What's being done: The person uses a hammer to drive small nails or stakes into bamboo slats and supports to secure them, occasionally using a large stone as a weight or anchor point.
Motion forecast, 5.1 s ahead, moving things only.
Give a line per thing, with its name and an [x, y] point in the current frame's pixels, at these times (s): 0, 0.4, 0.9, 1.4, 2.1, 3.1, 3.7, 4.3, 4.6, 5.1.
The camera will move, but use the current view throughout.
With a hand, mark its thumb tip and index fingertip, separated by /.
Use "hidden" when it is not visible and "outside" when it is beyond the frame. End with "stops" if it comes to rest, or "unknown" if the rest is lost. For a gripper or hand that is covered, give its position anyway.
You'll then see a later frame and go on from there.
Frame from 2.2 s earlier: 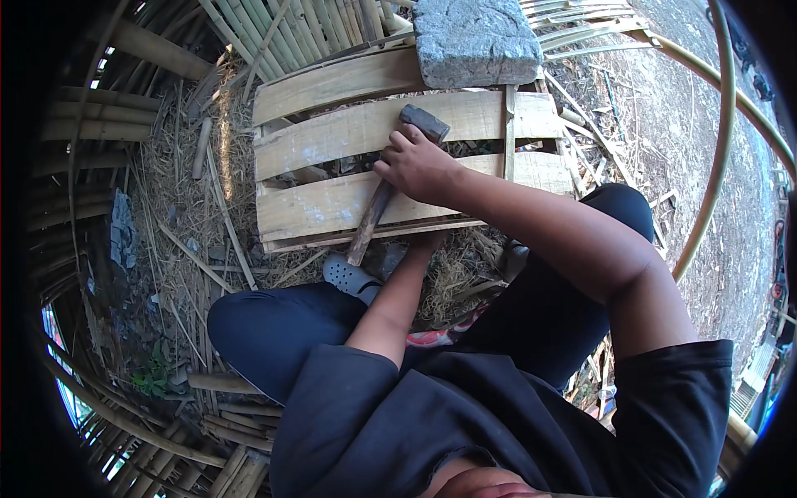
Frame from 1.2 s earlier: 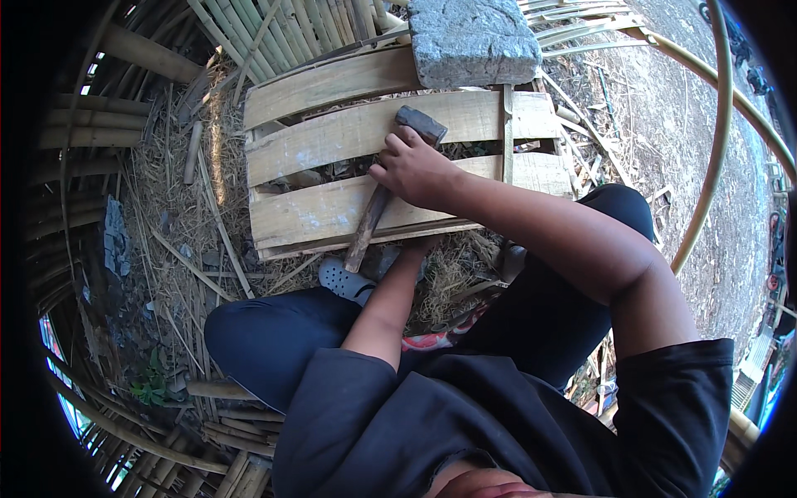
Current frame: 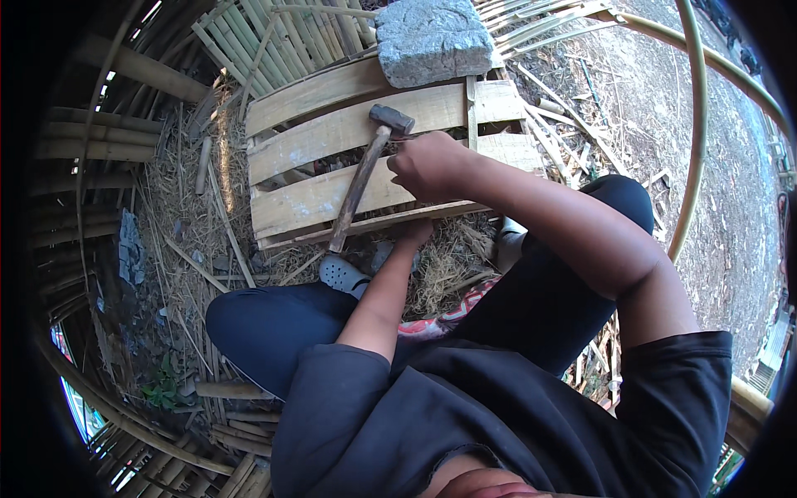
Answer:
long thin bamboo slat: hidden hidden hidden hidden hidden hidden [479, 238] [463, 263] [467, 263] [497, 248]
left hand: [432, 214]/[425, 198] [428, 211]/[418, 193] [426, 205]/[410, 191] [431, 207]/[397, 195] [417, 219]/[390, 214] [416, 225]/[406, 224] [481, 232]/[484, 236] [467, 258]/[468, 262] [473, 256]/[470, 260] [499, 243]/[503, 249]
right hand: [403, 176]/[410, 169] [427, 178]/[439, 175] [376, 172]/[392, 186] [371, 177]/[380, 183] [372, 178]/[373, 183] [362, 182]/[378, 191] [365, 186]/[381, 191] [399, 174]/[417, 186] [424, 179]/[438, 186] [513, 256]/[525, 248]

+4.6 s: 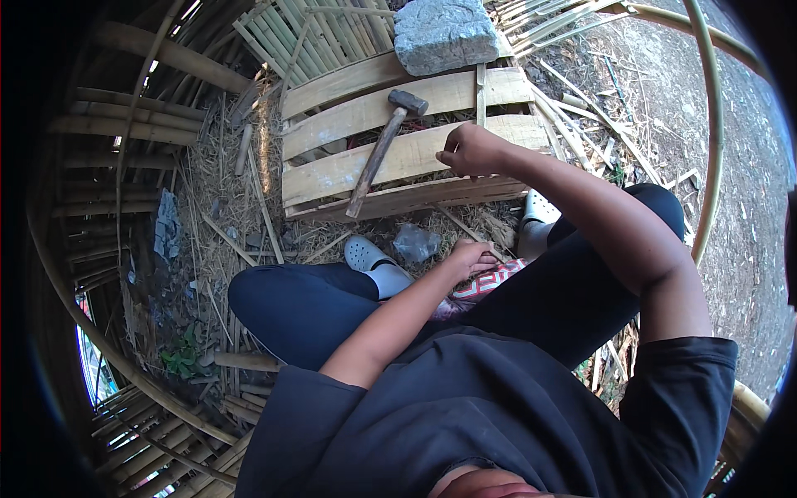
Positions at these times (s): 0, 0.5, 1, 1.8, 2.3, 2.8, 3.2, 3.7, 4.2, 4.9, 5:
long thin bamboo slat: [487, 249] [515, 234] [513, 225] [514, 222] [558, 232] [510, 185] [291, 134] [327, 137] [315, 133] [297, 160] [297, 156]
left hand: [492, 243]/[490, 247] [518, 230]/[523, 237] [486, 210]/[490, 212] [497, 210]/[506, 201] [551, 228]/[533, 173] [541, 188]/[557, 143] [328, 126]/[341, 90] [342, 136]/[352, 117] [332, 131]/[340, 109] [318, 152]/[326, 131] [317, 152]/[325, 132]
right hand: [439, 156]/[454, 164] [529, 241]/[543, 235] [575, 257]/[583, 256] [598, 262]/[608, 260] [679, 187]/[679, 166] [718, 95]/[706, 134] [655, 129]/[661, 144] [656, 169]/[671, 191] [473, 195]/[500, 189] [371, 162]/[396, 172] [371, 165]/[396, 173]

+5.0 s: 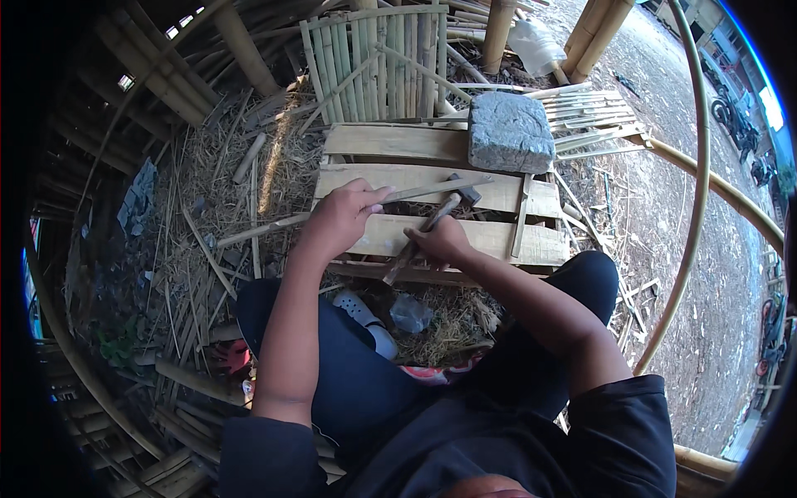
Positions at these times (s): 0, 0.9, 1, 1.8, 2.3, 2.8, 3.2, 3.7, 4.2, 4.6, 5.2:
hammer with wooden handle: [432, 222] [528, 230] [547, 230] [534, 236] [527, 221] [512, 217] [457, 224] [453, 224] [471, 251] stops
long thin bamboo slat: [355, 204] [383, 186] [377, 193] [387, 200] [373, 200] [356, 195] [362, 181] [367, 187] [401, 117] [463, 163] [459, 160]
short flat bamboo support strip: [522, 214] [522, 214] [522, 214] [522, 214] [522, 214] [522, 214] [522, 214] [522, 214] [529, 189] [523, 197] [525, 201]
left hand: [378, 209]/[392, 192] [393, 188]/[413, 170] [392, 193]/[411, 178] [407, 204]/[417, 194] [392, 207]/[401, 200] [368, 201]/[377, 193] [373, 181]/[384, 168] [386, 183]/[395, 166] [418, 130]/[415, 122] [489, 175]/[497, 152] [487, 168]/[503, 132]
right hand: [408, 233]/[425, 247] [522, 262]/[534, 271] [540, 262]/[552, 273] [506, 251]/[523, 263] [510, 241]/[523, 250] [506, 239]/[512, 238] [456, 242]/[467, 242] [452, 238]/[462, 232] [507, 216]/[511, 213] [507, 233]/[507, 228] [504, 252]/[512, 244]

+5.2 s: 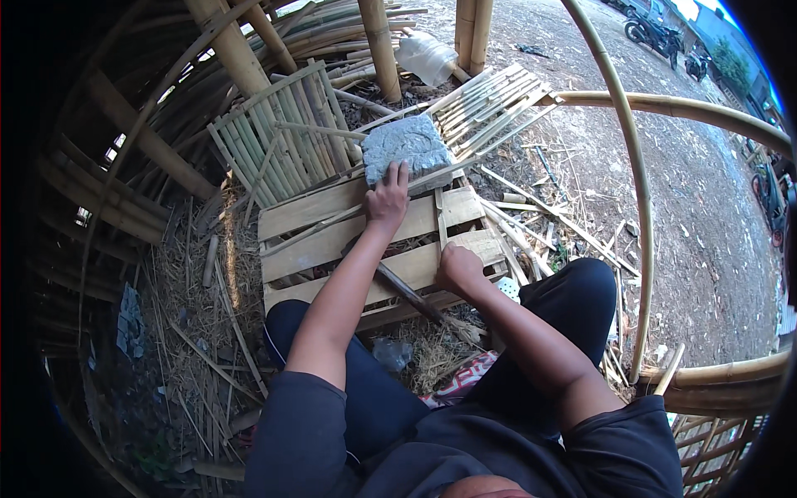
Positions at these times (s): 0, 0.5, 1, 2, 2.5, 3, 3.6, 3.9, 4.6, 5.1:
long thin bamboo slat: [374, 203] [379, 201] [378, 199] [377, 194] [376, 194] [376, 198] [376, 200] [376, 201] [370, 206] [348, 220]
right hand: [446, 270]/[452, 259] [439, 268]/[449, 260] [439, 267]/[449, 260] [446, 245]/[452, 240] [441, 240]/[451, 236] [449, 234]/[453, 227] [445, 237]/[454, 238] [446, 238]/[454, 238] [442, 226]/[455, 222] [398, 297]/[414, 280]

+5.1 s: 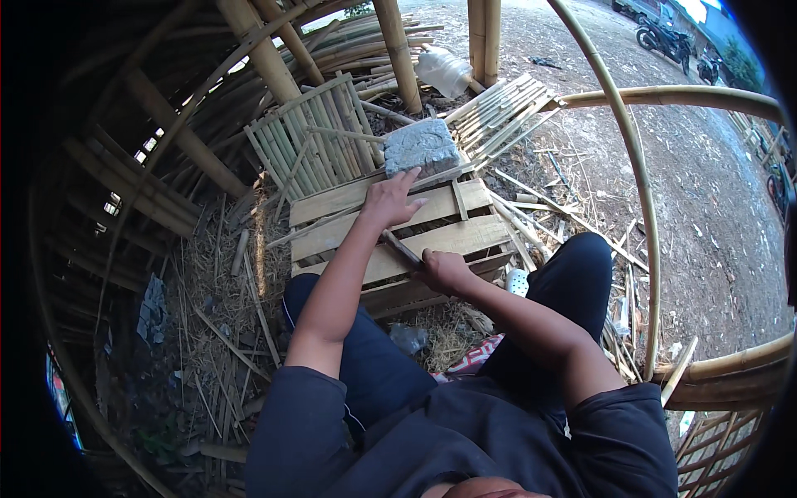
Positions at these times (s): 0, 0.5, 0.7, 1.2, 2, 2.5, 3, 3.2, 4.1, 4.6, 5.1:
hammer with wooden handle: [406, 251] [404, 249] [402, 249] [414, 236] [571, 160] [558, 168] [535, 180] [524, 181] [484, 227] stops
long thin bamboo slat: [371, 204] [332, 226] [319, 238] [308, 237] [376, 241] stops
left hand: [420, 200]/[416, 167] [372, 213]/[375, 201] [356, 221]/[358, 207] [338, 213]/[338, 197] [411, 237]/[417, 224] [411, 237]/[416, 217] [445, 226]/[455, 218] [445, 226]/[454, 220] [448, 229]/[444, 227] [442, 231]/[445, 225] [440, 234]/[445, 225]
right hand: [414, 276]/[429, 263] [421, 268]/[424, 259] [414, 271]/[420, 260] [431, 251]/[439, 256] [561, 191]/[565, 202] [550, 198]/[555, 206] [527, 202]/[532, 219] [520, 210]/[524, 227] [490, 245]/[510, 268] stops

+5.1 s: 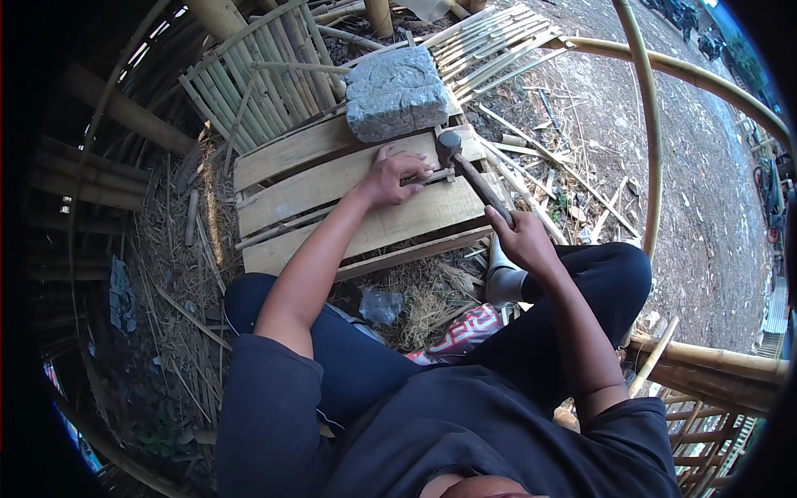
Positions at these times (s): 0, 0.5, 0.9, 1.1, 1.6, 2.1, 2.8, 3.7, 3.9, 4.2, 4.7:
hammer with wooden handle: [482, 189] [481, 191] [485, 191] [481, 194] [474, 189] [480, 196] [481, 193] [483, 196] [490, 185] [473, 196] [492, 175]

